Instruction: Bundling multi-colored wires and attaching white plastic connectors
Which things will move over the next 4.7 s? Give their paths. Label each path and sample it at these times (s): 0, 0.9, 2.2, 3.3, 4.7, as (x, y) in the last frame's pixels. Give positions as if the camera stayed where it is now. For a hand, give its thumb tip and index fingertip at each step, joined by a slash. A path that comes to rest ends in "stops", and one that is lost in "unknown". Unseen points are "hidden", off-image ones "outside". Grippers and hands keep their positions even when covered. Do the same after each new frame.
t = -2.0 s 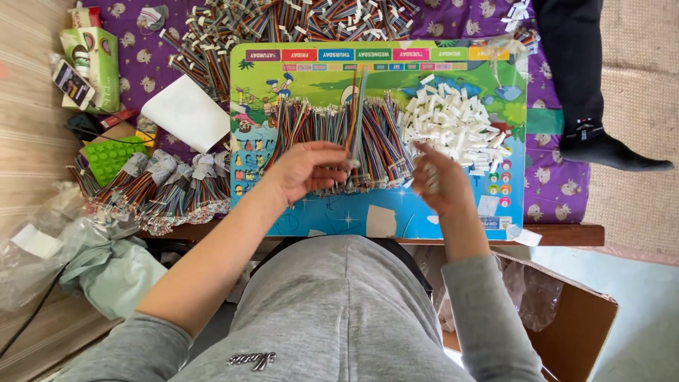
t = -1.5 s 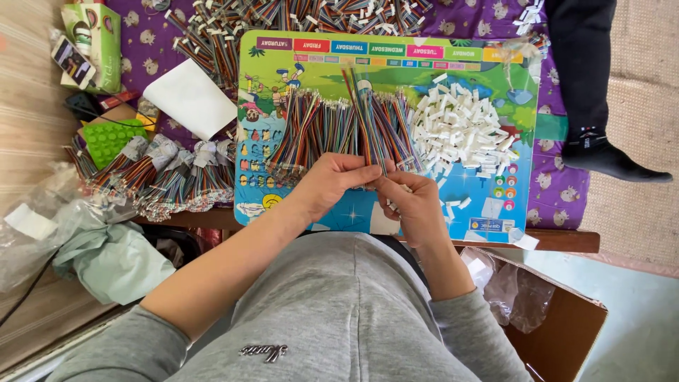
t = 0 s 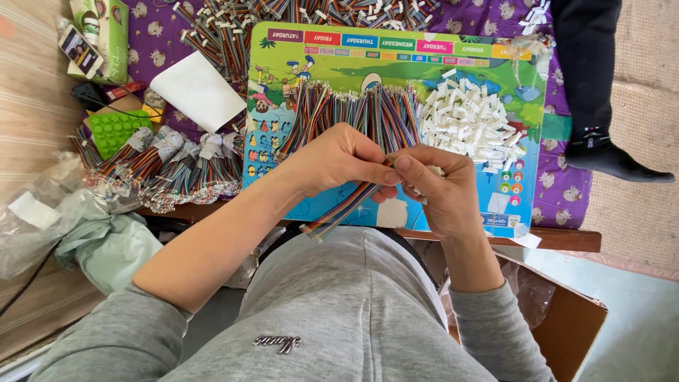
multi-colored ribbon wire: (348, 203) (334, 199) (325, 189) stops
handful of white plastic connectors: (420, 191) (405, 203) (407, 213) (415, 208) (415, 210)
left hand: (397, 182)/(393, 180) (381, 195)/(383, 193) (373, 191)/(374, 188) (369, 199)/(374, 197) (365, 204)/(370, 202)
right hand: (398, 160)/(393, 159) (388, 175)/(388, 161) (379, 201)/(379, 189) (390, 199)/(389, 186) (382, 200)/(383, 190)

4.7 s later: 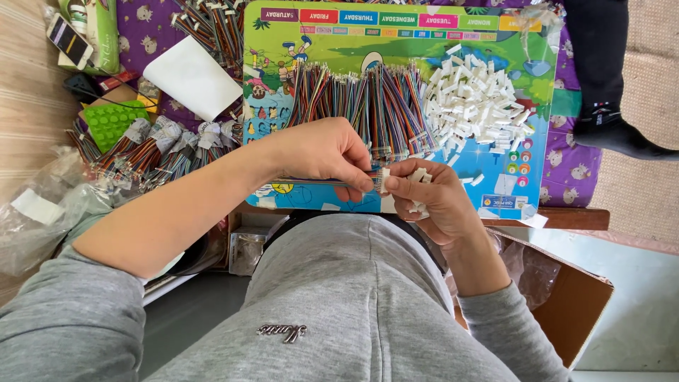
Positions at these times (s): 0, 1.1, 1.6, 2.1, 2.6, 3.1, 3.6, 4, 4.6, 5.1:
multi-colored ribbon wire: (324, 180) (335, 168) (324, 153) (304, 48) (298, 51) stops
multi-colored ribbon wire: hidden hidden hidden hidden (417, 85) (375, 123) (364, 184) (361, 181) (363, 187) (360, 188)
handful of white plastic connectors: (420, 194) (413, 187) (411, 190) (414, 189) (416, 188) (424, 186) (432, 183) (429, 181) (432, 188) (426, 186)
left hand: (368, 190)/(373, 188) (370, 176)/(359, 192) (361, 160)/(360, 174) (325, 40)/(328, 24) (411, 136)/(415, 145) (385, 63)/(393, 71) (404, 158)/(400, 161) (403, 160)/(400, 163) (404, 162)/(401, 163) (400, 167)/(399, 166)
right hand: (385, 185)/(387, 175) (383, 173)/(388, 169) (382, 165)/(386, 168) (415, 132)/(418, 139) (398, 152)/(398, 160) (385, 185)/(385, 187) (415, 138)/(404, 137) (412, 140)/(406, 137) (418, 141)/(411, 151) (408, 141)/(402, 143)

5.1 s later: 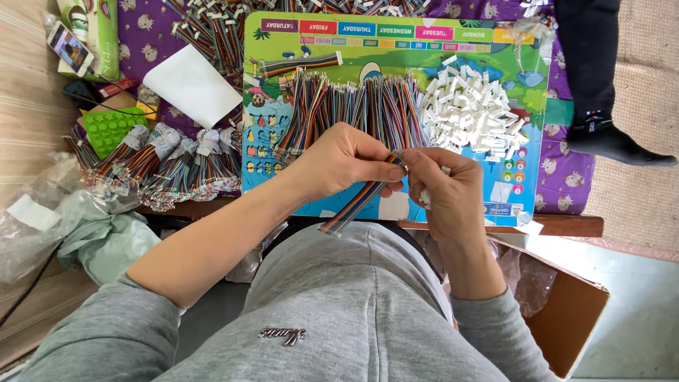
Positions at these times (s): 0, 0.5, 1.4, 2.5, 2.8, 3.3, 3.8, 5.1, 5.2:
multi-colored ribbon wire: (362, 197) (353, 199) (352, 186) (350, 199) (344, 193) (332, 193) stops
left hand: (401, 177)/(400, 176) (395, 177)/(394, 175) (396, 167)/(395, 172) (392, 189)/(392, 189) (388, 189)/(388, 189) (380, 202)/(380, 199) (380, 200)/(380, 197) (375, 201)/(379, 200) (373, 202)/(378, 202)
right hand: (409, 152)/(403, 154) (401, 149)/(397, 150) (427, 138)/(397, 145) (406, 176)/(408, 174) (394, 189)/(392, 180) (399, 195)/(394, 179) (399, 196)/(393, 181) (388, 193)/(389, 185) (388, 194)/(388, 187)

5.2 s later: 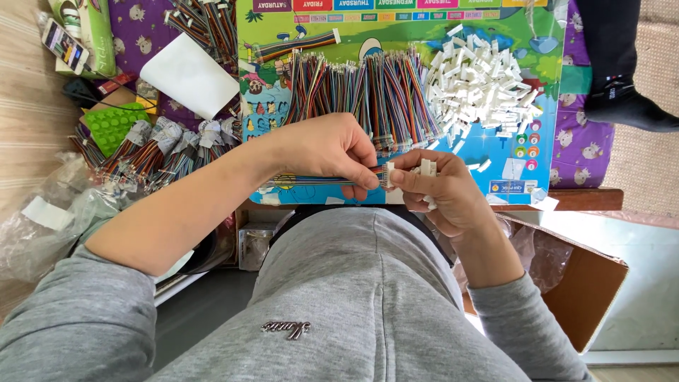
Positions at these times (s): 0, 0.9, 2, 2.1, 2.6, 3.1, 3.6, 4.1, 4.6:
multi-colored ribbon wire: (327, 179) (335, 180) (338, 133) (314, 60) (296, 28) (302, 28) stops
multi-colored ribbon wire: hidden hidden hidden hidden hidden (428, 95) (399, 102) (378, 181) (360, 180)
handful of white plastic connectors: (428, 178) (427, 174) (438, 154) hidden hidden hidden (423, 179) (452, 171) (449, 163)
left hand: (374, 186)/(380, 187) (384, 181)/(388, 190) (371, 134)/(368, 149) (350, 58)/(344, 74) (347, 63)/(349, 51) (398, 122)/(397, 130) (421, 143)/(415, 148) (429, 155)/(421, 159) (412, 159)/(411, 157)
right hand: (390, 177)/(390, 170) (388, 173)/(392, 167) (408, 150)/(410, 147) (455, 123)/(447, 153) (425, 125)/(428, 131) (430, 133)/(431, 141) (395, 165)/(395, 171) (433, 124)/(420, 133) (416, 130)/(409, 132)

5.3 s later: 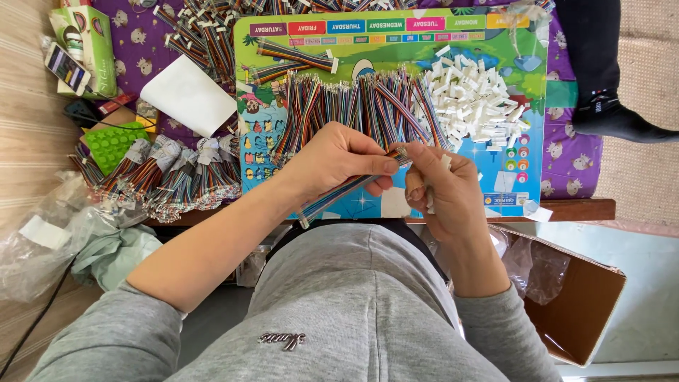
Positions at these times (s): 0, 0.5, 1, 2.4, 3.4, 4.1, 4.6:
multi-colored ribbon wire: (348, 189) (350, 189) (348, 188) (332, 198) (327, 199) (331, 192) (341, 175)
handful of white plastic connectors: (433, 187) (429, 193) (428, 192) (437, 207) (435, 199) (427, 198) (429, 183)
left hand: (398, 172)/(395, 173) (396, 171)/(398, 167) (387, 167)/(391, 161) (382, 208)/(387, 204) (379, 208)/(382, 208) (375, 199)/(375, 214) (381, 178)/(376, 192)
right hand: (414, 147)/(400, 152) (412, 156)/(399, 162) (424, 172)/(404, 154) (403, 200)/(396, 184) (395, 202)/(395, 189) (386, 193)/(391, 184) (391, 173)/(397, 171)

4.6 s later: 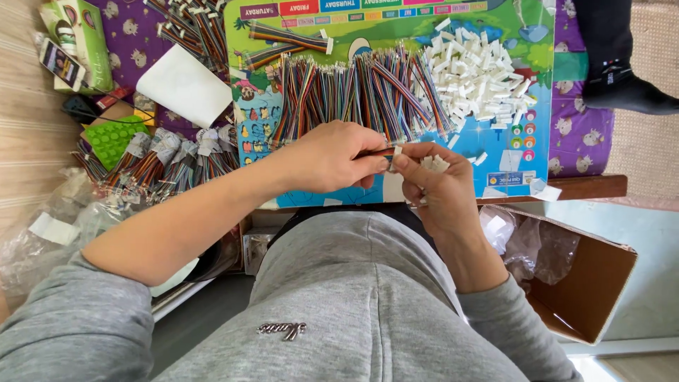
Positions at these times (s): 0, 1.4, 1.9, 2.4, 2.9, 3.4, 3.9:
multi-colored ribbon wire: (342, 161) (274, 50) stops
multi-colored ribbon wire: hidden (404, 84) (393, 110) (387, 113) (386, 173) (382, 179) (373, 164)
handful of white plastic connectors: (433, 167) (447, 149) (435, 179) (436, 185) (459, 173) (456, 171) (444, 172)
left hand: (383, 163)/(378, 178) (410, 99)/(416, 104) (403, 93)/(412, 102) (397, 63)/(408, 70) (421, 150)/(424, 147) (420, 163)/(422, 161) (412, 146)/(414, 148)
right hand: (394, 158)/(400, 155) (414, 145)/(410, 145) (395, 170)/(395, 170) (393, 177)/(393, 179) (448, 121)/(431, 138) (436, 123)/(427, 132) (444, 124)/(419, 122)

